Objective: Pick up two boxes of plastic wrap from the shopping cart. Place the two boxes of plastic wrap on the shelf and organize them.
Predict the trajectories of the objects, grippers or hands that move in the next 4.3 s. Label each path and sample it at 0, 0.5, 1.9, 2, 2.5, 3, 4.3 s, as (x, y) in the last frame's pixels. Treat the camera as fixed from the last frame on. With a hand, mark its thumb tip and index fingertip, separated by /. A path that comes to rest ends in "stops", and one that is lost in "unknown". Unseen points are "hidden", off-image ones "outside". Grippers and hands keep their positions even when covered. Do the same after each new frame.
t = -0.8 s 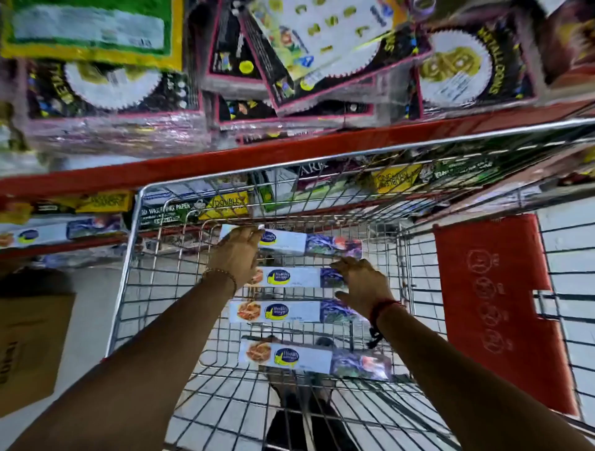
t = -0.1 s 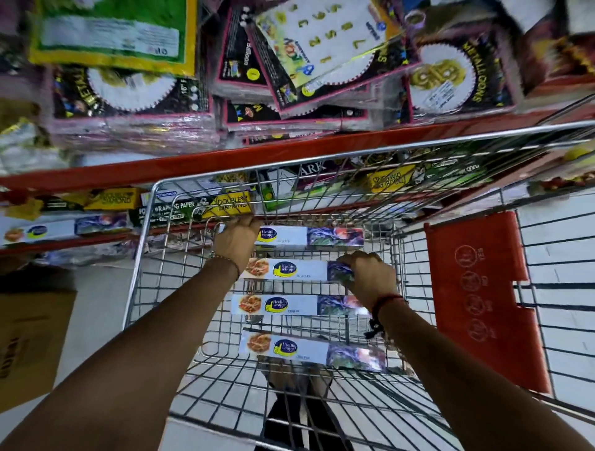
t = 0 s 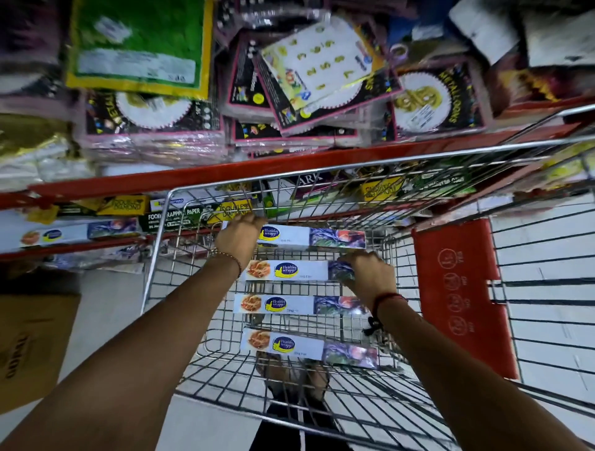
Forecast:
white plastic wrap box: (295, 236) (291, 195) outside outside hidden hidden hidden
white plastic wrap box: (307, 271) (307, 254) outside outside outside hidden hidden
left hand: (243, 240)/(259, 219) (206, 213)/(220, 170) outside outside unknown
right hand: (342, 276)/(342, 262) (379, 260)/(378, 229) unknown

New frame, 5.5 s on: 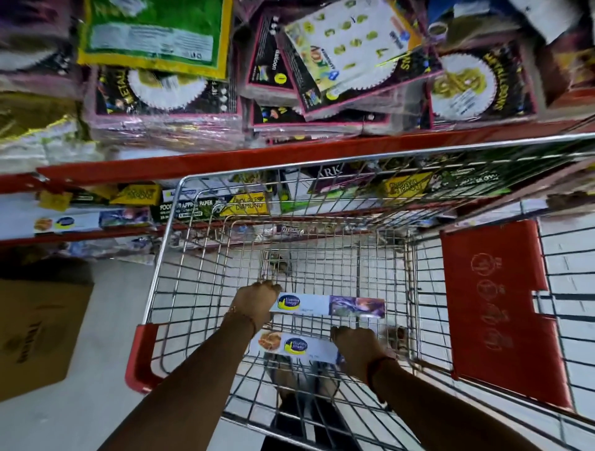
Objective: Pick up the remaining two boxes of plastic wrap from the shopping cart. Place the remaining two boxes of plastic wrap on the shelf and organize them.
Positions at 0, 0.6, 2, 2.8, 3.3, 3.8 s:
white plastic wrap box: (318, 305) (317, 253) hidden hidden hidden hidden
white plastic wrap box: (318, 350) (355, 380) hidden hidden hidden hidden
left hand: (268, 310)/(277, 292) (215, 272)/(223, 264) unknown
right hand: (347, 350)/(341, 337) (389, 311)/(380, 292) unknown

